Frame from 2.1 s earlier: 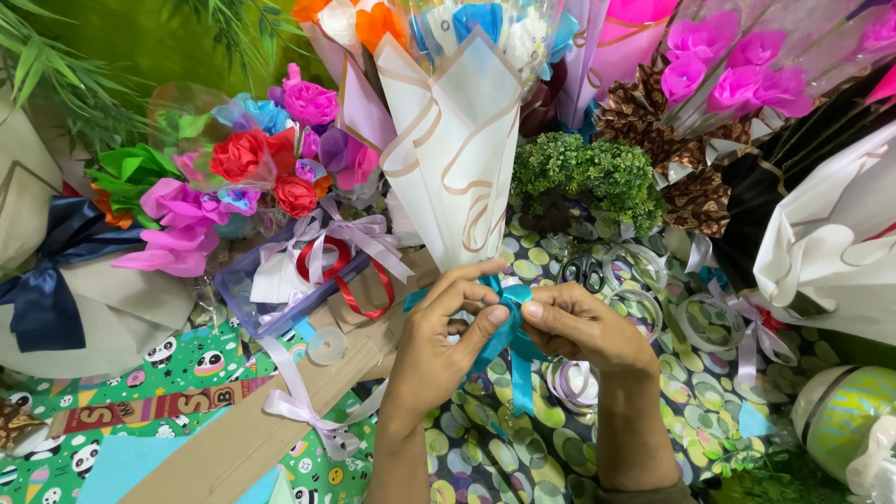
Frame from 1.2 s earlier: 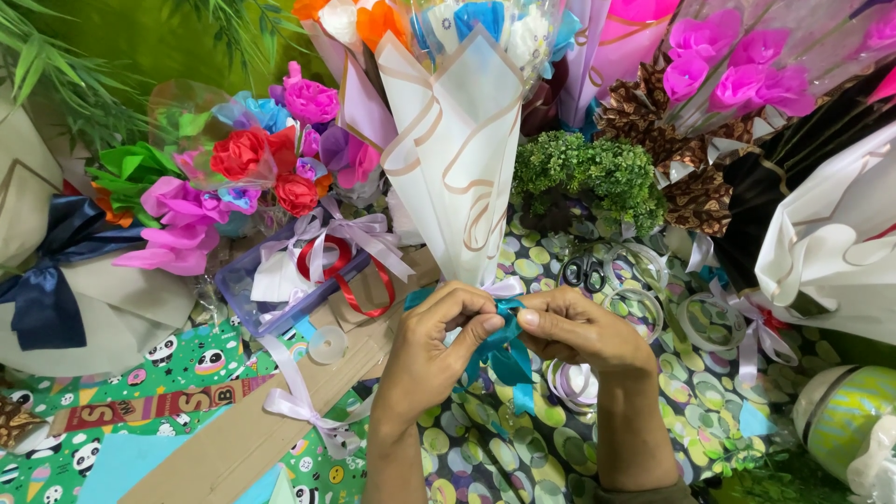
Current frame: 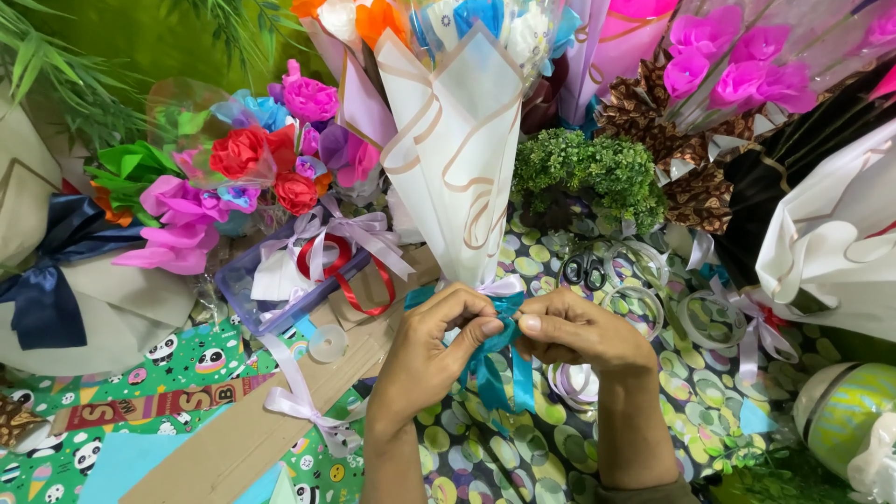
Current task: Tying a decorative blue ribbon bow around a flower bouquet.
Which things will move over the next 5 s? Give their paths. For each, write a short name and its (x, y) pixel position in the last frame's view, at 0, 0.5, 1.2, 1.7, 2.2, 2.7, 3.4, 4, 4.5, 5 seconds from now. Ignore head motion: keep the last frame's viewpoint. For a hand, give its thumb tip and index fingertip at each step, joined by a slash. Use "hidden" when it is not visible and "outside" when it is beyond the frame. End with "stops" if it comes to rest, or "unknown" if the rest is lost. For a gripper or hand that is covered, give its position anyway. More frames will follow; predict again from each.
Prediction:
teal blue satin ribbon bow: (504, 325) (501, 322) (496, 300) (500, 294) (497, 291) (492, 295) (498, 296) (502, 293) stops
left hand: (499, 318)/(492, 330) (495, 316)/(491, 326) (485, 295)/(487, 284) (487, 290)/(484, 291) (485, 285)/(484, 286) (484, 283)/(486, 280) (490, 289)/(488, 288) (498, 290)/(494, 283) (490, 289)/(490, 291) (492, 285)/(490, 277)
right hand: (521, 320)/(533, 359) (539, 310)/(545, 345) (509, 294)/(514, 293) (502, 287)/(516, 284) (498, 289)/(511, 284) (496, 290)/(492, 279) (502, 282)/(501, 273) (506, 274)/(505, 276) (503, 284)/(507, 279) (502, 275)/(507, 271)

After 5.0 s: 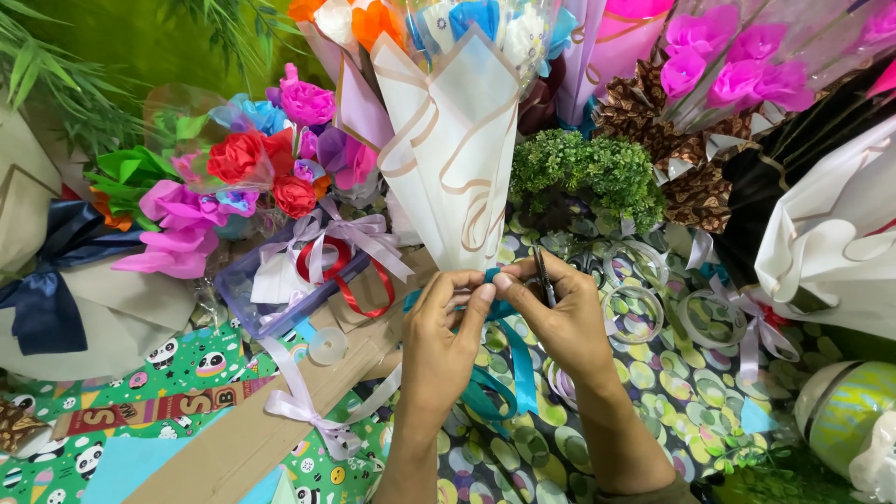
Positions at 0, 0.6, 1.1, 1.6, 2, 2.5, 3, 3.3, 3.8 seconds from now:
teal blue satin ribbon bow: (497, 294) (494, 296) (493, 306) (496, 304) (496, 305) (497, 307) (497, 311) (482, 309) (500, 310)
small black thread snips: (543, 280) (545, 281) (513, 295) hidden hidden hidden hidden (533, 288) (532, 296)
left hand: (487, 291)/(486, 281) (484, 291)/(484, 286) (482, 297)/(482, 300) (489, 304)/(491, 305) (491, 305)/(493, 309) (489, 304)/(492, 307) (489, 302)/(490, 310) (465, 287)/(468, 288) (492, 296)/(493, 300)
right hand: (498, 280)/(503, 276) (497, 286)/(501, 280) (506, 305)/(502, 311) (502, 311)/(509, 330) (500, 310)/(519, 331) (500, 307)/(520, 332) (504, 301)/(519, 327) (516, 301)/(500, 275) (513, 304)/(519, 317)

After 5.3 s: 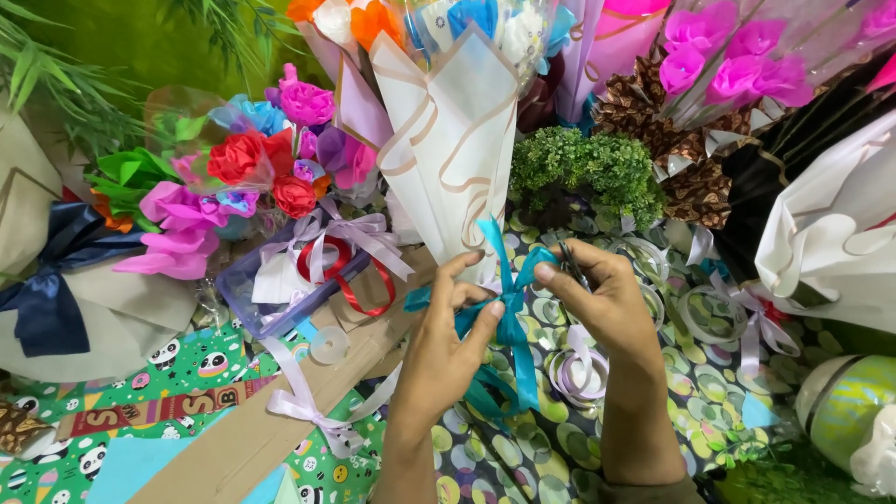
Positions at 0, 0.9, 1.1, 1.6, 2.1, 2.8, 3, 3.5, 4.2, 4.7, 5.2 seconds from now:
teal blue satin ribbon bow: (511, 294) (490, 292) (493, 292) (523, 301) (510, 283) (504, 292) (502, 291) (487, 282) (476, 283) (482, 296) (498, 304)
small black thread snips: (571, 265) (579, 321) stops
roll of clear tape: (644, 308) (644, 308) (644, 308) (644, 308) (644, 308) (644, 308) (644, 308) (636, 302) (639, 256) (540, 249) (521, 283)
left hand: (496, 301)/(480, 255) (486, 317)/(489, 255) (489, 319)/(488, 258) (507, 318)/(533, 284) (503, 292)/(493, 269) (495, 291)/(497, 287) (496, 293)/(496, 286) (473, 284)/(475, 281) (466, 282)/(467, 278) (473, 281)/(480, 288) (518, 302)/(517, 269)
right hand: (537, 268)/(537, 278) (592, 288)/(594, 278) (601, 265)/(596, 277) (543, 290)/(538, 284) (532, 270)/(529, 269) (510, 288)/(510, 284) (508, 293)/(508, 290) (638, 295)/(650, 309) (615, 275)/(620, 280) (569, 279)/(551, 228) (531, 295)/(522, 296)

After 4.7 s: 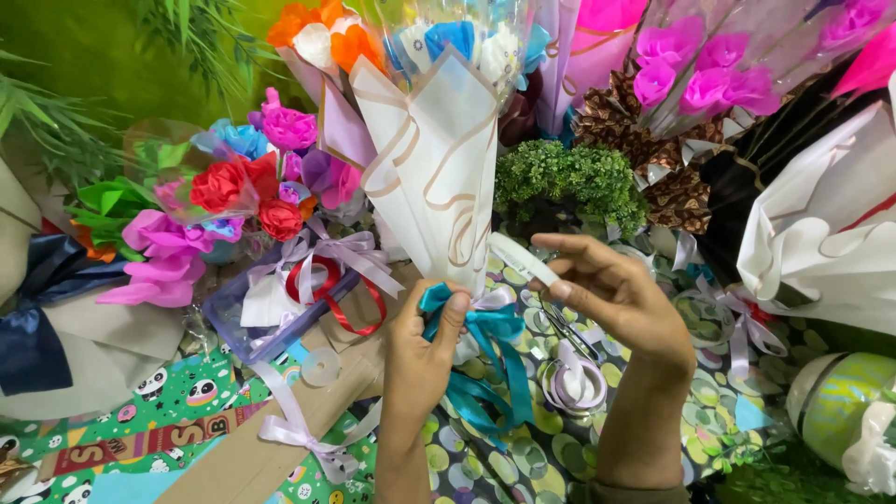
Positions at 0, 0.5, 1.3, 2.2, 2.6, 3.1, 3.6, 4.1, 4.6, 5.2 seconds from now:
teal blue satin ribbon bow: (469, 311) (485, 318) (490, 324) (487, 330) (485, 326) (460, 290) (490, 301) stops
roll of clear tape: (524, 262) (506, 295) (519, 313) (526, 329) (520, 336) (562, 298) (522, 339) (519, 345) (519, 344) (504, 345)
left hand: (459, 296)/(466, 303) (504, 315)/(503, 282) (509, 318)/(513, 296) (511, 324)/(504, 305) (500, 317)/(499, 313) (445, 298)/(425, 261) (489, 310)/(478, 274) (491, 313)/(498, 296) (496, 317)/(502, 294) (488, 317)/(499, 295)
right hand: (553, 290)/(533, 240) (516, 308)/(509, 308) (517, 307)/(516, 298) (514, 313)/(509, 302) (507, 304)/(501, 301) (584, 293)/(582, 278) (502, 318)/(498, 307) (501, 313)/(497, 298) (503, 313)/(499, 297) (506, 308)/(503, 303)

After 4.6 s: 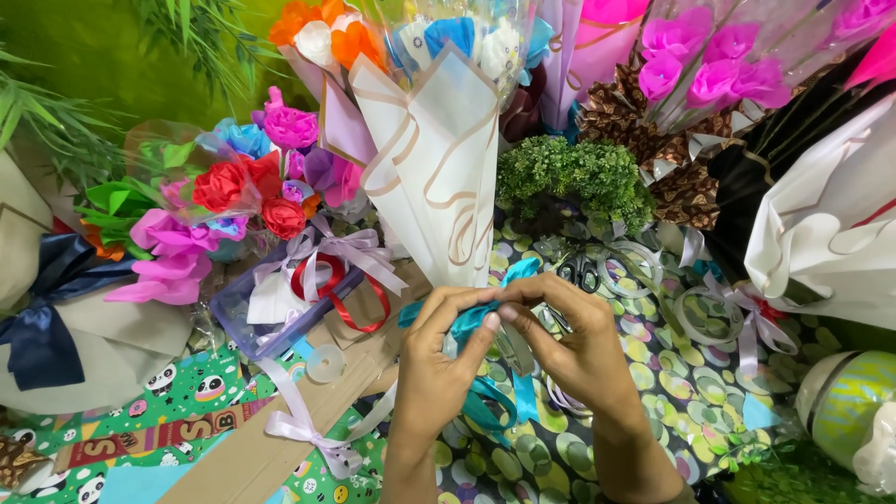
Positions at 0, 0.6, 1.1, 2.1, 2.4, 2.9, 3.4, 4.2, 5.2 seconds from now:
teal blue satin ribbon bow: (491, 305) (490, 301) (488, 306) (484, 295) (480, 290) (484, 292) (469, 290) (461, 295) (462, 300)
roll of clear tape: (514, 344) (500, 344) (503, 348) (501, 337) (494, 334) (494, 334) (487, 335) (476, 337) (476, 364)
left hand: (493, 316)/(499, 293) (486, 316)/(497, 294) (491, 315)/(492, 300) (484, 310)/(486, 287) (472, 303)/(476, 285) (475, 307)/(478, 292) (457, 299)/(463, 294) (467, 299)/(475, 300) (476, 312)/(484, 299)

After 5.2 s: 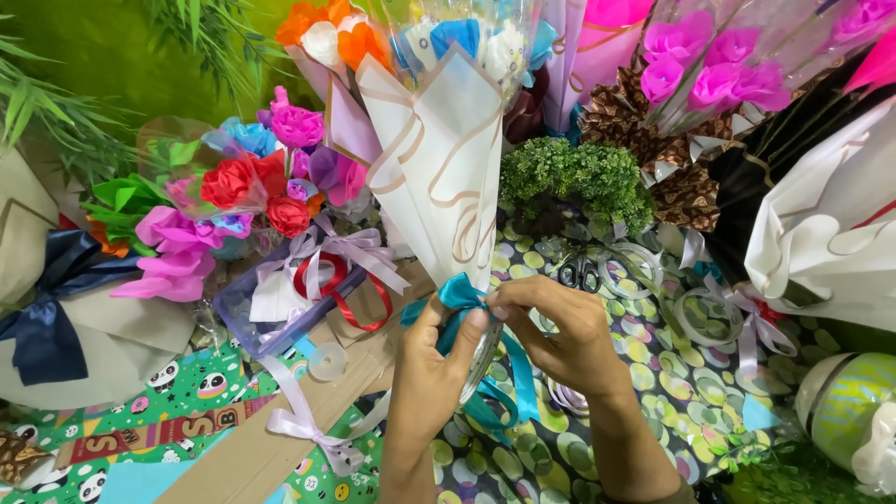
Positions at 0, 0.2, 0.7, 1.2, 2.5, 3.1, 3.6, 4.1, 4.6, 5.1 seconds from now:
teal blue satin ribbon bow: (466, 298) (468, 301) (461, 303) (481, 310) (487, 311) (452, 289) (467, 299) (464, 297) (457, 304) (461, 296)
small black thread snips: hidden hidden hidden hidden hidden (579, 328) (576, 315) (574, 308) (571, 278) (537, 334)
roll of clear tape: (480, 361) (485, 359) (478, 359) (483, 366) (511, 370) (465, 327) (490, 330) (486, 333) (463, 340) (469, 338)
left hand: (480, 310)/(488, 298) (487, 311)/(491, 296) (479, 314)/(484, 289) (490, 316)/(493, 300) (505, 324)/(501, 306) (445, 293)/(445, 294) (468, 301)/(465, 301) (453, 297)/(455, 297) (446, 304)/(453, 303) (449, 299)/(453, 296)
right hand: (494, 309)/(495, 302) (493, 309)/(496, 296) (484, 311)/(486, 277) (500, 321)/(489, 292) (506, 300)/(508, 297) (469, 355)/(478, 331) (491, 344)/(504, 334) (576, 326)/(577, 305) (586, 296)/(580, 302) (516, 352)/(513, 347)

